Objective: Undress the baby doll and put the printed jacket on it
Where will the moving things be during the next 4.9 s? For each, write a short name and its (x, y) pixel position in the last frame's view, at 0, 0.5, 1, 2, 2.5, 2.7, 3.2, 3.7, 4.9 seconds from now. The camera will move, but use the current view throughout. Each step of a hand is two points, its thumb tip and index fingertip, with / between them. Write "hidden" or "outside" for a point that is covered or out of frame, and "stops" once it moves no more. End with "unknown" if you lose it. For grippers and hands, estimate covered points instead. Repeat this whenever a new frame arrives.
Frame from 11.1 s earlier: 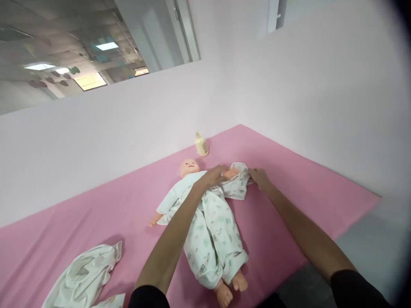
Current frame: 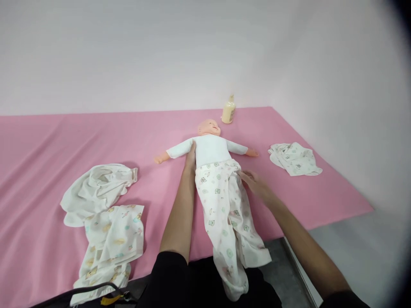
green-printed baby pants: (228, 221) (229, 224) (227, 227) (228, 234) (232, 235) (231, 242) (228, 242) (228, 245) (228, 266)
right hand: (241, 176)/(239, 176) (247, 195)/(252, 202) (246, 202)/(245, 187) (231, 185)/(231, 183) (242, 204)/(239, 205) (246, 219)/(241, 215) (240, 247)/(238, 204) (238, 239)/(239, 212) (244, 258)/(243, 248)

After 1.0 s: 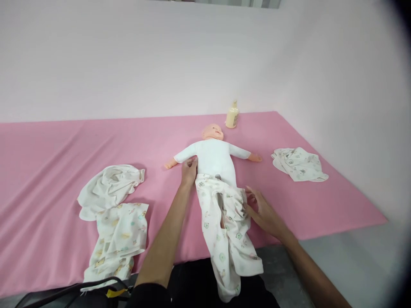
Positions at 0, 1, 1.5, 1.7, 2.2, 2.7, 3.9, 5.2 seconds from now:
green-printed baby pants: (227, 229) (227, 235) (231, 237) (230, 244) (227, 244) (227, 246) (225, 267) (238, 165)
left hand: (197, 160)/(196, 162) (209, 233)/(199, 208) (217, 252)/(208, 228) (209, 243)/(208, 228) (213, 241)/(207, 237) (221, 244)/(207, 230) (210, 260)/(206, 247) unknown
right hand: (246, 205)/(246, 190) (232, 188)/(232, 186) (242, 207)/(239, 208) (245, 222)/(240, 218) (239, 249)/(238, 207) (237, 241)/(239, 215) (241, 260)/(241, 250) (307, 89)/(274, 103)

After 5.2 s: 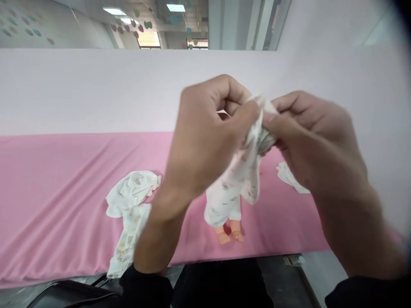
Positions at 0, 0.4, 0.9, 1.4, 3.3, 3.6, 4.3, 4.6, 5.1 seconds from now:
green-printed baby pants: (244, 163) (255, 166) (251, 227) (237, 230) hidden (340, 233) stops
white baby jacket: (132, 190) (132, 190) (132, 190) (132, 190) (134, 188) (138, 158) (220, 233) (213, 206) (208, 233)
left hand: (253, 95)/(252, 118) (256, 156)/(225, 102) (253, 212)/(253, 200) (239, 214)/(230, 192) (141, 181)/(136, 183) (121, 155)/(117, 155) (202, 218)/(213, 221) (176, 203)/(179, 189) (184, 226)/(197, 214)
right hand: (283, 120)/(267, 125) (273, 133)/(273, 125) (263, 159)/(263, 154) (241, 230)/(230, 222) unknown

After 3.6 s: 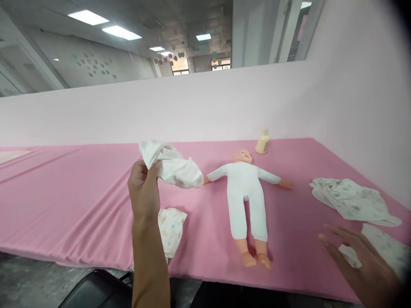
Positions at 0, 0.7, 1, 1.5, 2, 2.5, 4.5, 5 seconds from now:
white baby jacket: (171, 166) (251, 256) (242, 224) (237, 252) (248, 271) (258, 274) (230, 248) (209, 191)
left hand: (161, 163)/(157, 163) (231, 231)/(240, 236) (205, 211)/(208, 198) (212, 235)/(228, 225) (226, 243)/(235, 218) (233, 223)/(232, 220) (152, 171)/(146, 170) (190, 169)/(186, 170)

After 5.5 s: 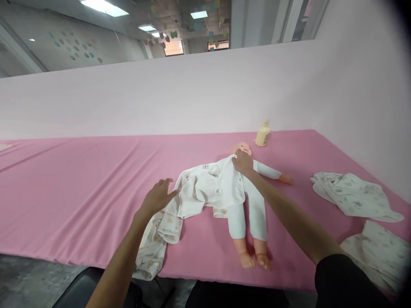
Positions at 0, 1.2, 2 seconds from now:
yellow-printed baby pants: (157, 240) (117, 217) (110, 220)
left hand: (179, 190)/(174, 182) (110, 202)/(101, 201) (236, 173)/(230, 168)
right hand: (235, 159)/(235, 158) (237, 160)/(238, 159) (256, 166)/(252, 171)

